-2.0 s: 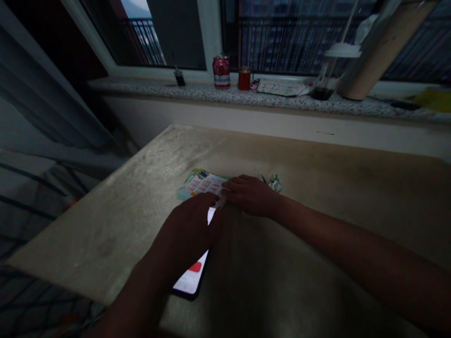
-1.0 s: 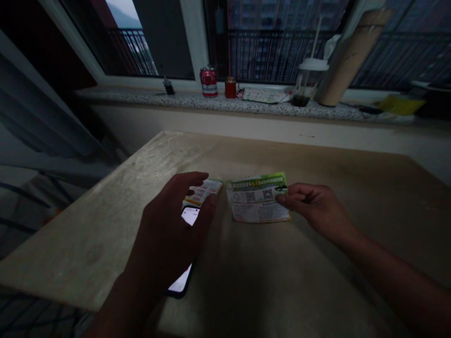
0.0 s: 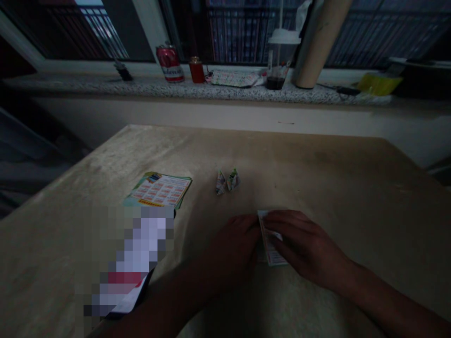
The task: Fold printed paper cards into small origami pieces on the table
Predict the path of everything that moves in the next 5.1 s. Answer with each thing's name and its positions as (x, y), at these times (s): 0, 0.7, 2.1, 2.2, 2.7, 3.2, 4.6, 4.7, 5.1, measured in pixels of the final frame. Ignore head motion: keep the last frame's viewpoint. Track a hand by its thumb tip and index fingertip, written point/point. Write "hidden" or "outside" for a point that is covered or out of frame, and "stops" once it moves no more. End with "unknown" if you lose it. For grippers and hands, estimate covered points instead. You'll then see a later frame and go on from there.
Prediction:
printed paper card with green border: (271, 238) (260, 242) (264, 237) stops
left hand: (256, 246)/(271, 233) (241, 239)/(248, 225) (244, 240)/(249, 224) (244, 240)/(249, 224) (241, 237)/(248, 219) (241, 237)/(247, 219) (239, 236)/(244, 227) stops
right hand: (276, 240)/(261, 228) (273, 251)/(254, 233) (281, 243)/(269, 240) (282, 243)/(268, 239) (282, 247)/(267, 245) (280, 246)/(265, 243) stops

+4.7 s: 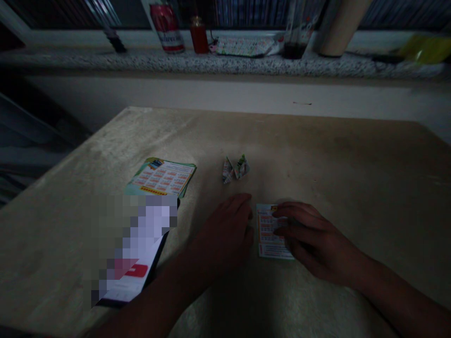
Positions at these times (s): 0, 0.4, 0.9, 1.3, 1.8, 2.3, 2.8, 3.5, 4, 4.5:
left hand: (248, 227)/(253, 218) (249, 225)/(253, 218) (254, 230)/(259, 217) (256, 233)/(263, 218) (256, 234)/(262, 218) (256, 234)/(260, 218) (269, 249)/(289, 243) (263, 244)/(287, 243) (262, 244)/(285, 237) (260, 241)/(283, 236)
right hand: (291, 240)/(274, 236) (293, 240)/(274, 236) (292, 240)/(273, 236) (288, 239)/(274, 236) (279, 234)/(274, 232) (287, 228)/(291, 221) (286, 223)/(285, 199) (289, 207)/(291, 204) (293, 240)/(290, 208) (292, 250)/(285, 208)

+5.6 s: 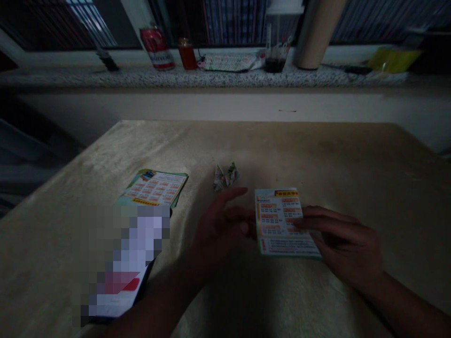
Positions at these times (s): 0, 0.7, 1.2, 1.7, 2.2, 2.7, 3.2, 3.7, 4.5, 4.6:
printed paper card with green border: (283, 223) (278, 222) (275, 232) (271, 223) (282, 227) (281, 221) (289, 231) (291, 224) (291, 239) (283, 232)
left hand: (254, 226)/(251, 198) (257, 231)/(254, 209) (268, 238)/(268, 243) (243, 219)/(241, 228) (266, 240)/(271, 245) (255, 223)/(256, 224) (262, 237)/(268, 226) (266, 240)/(276, 242) (270, 241)/(276, 239) (265, 235)/(268, 233)
right hand: (300, 233)/(292, 229) (300, 225)/(297, 225) (289, 237)/(289, 239) (293, 235)/(292, 240) (296, 220)/(303, 226) (298, 216)/(294, 214) (316, 224)/(305, 196) (302, 229)/(301, 244) (296, 226)/(281, 217) (300, 234)/(287, 216)

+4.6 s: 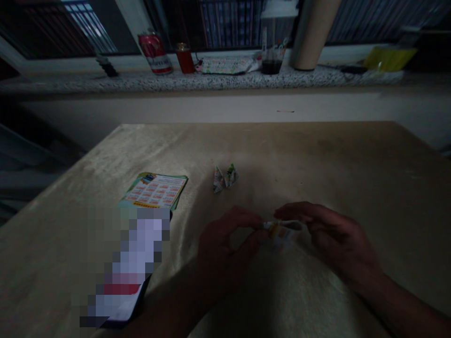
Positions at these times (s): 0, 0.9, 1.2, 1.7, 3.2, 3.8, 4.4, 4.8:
printed paper card with green border: (282, 233) (283, 239) (279, 241) (276, 244) (274, 253) (274, 248) (264, 235) (280, 232)
left hand: (264, 235)/(267, 234) (273, 242)/(274, 238) (272, 237)/(272, 238) (268, 234)/(272, 237) (267, 234)/(270, 240) (259, 226)/(259, 234) (253, 217)/(251, 223) (261, 227)/(257, 232)
right hand: (299, 234)/(285, 216) (292, 232)/(291, 228) (288, 233)/(288, 229) (288, 234)/(288, 236) (283, 239)/(274, 240) (282, 239)/(288, 261) (282, 236)/(283, 254) (296, 215)/(295, 229)

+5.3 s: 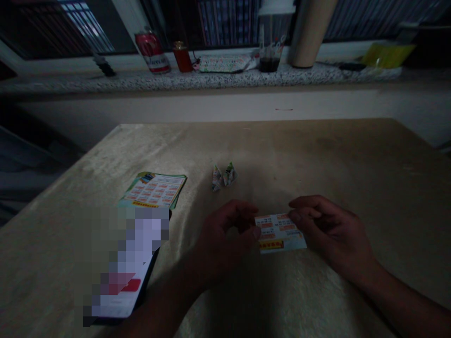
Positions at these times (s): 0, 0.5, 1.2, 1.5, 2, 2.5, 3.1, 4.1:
printed paper card with green border: (280, 232) (276, 225) (276, 221) (277, 228) (273, 228) stops
left hand: (259, 232)/(256, 219) (269, 249)/(262, 221) (261, 239)/(265, 195) (258, 246)/(275, 240) (259, 248)/(266, 251) (258, 241)/(264, 241) (258, 222)/(255, 224) (259, 223)/(255, 225)
right hand: (291, 213)/(290, 210) (292, 220)/(288, 205) (295, 217)/(286, 217) (289, 220)/(279, 221) (278, 235)/(272, 221) (278, 237)/(271, 223) stops

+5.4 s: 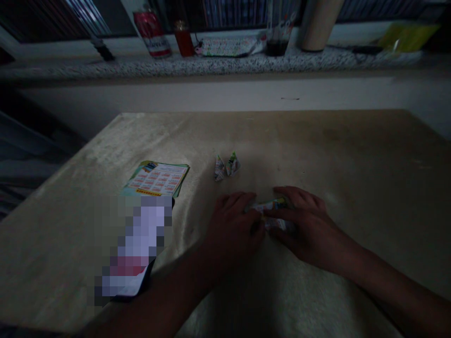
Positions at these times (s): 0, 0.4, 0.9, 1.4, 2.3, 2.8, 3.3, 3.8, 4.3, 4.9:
printed paper card with green border: (272, 215) (271, 214) (269, 215) (268, 216) (271, 210) (280, 234) (274, 209) (280, 205) (277, 202) (273, 199)
left hand: (260, 222)/(261, 217) (275, 230)/(262, 211) (256, 221)/(252, 213) (235, 210)/(241, 209) (268, 217)/(265, 208) (258, 230)/(275, 224) (269, 223)/(268, 225) (268, 211)/(247, 226) (265, 211)/(236, 224) (263, 207)/(234, 218)
right hand: (276, 228)/(263, 211) (280, 223)/(264, 212) (275, 224)/(264, 212) (276, 223)/(267, 205) (281, 219)/(286, 232) (303, 227)/(290, 224) (291, 224)/(295, 230) (290, 214)/(298, 227) (289, 213)/(297, 220) (285, 214)/(285, 228)

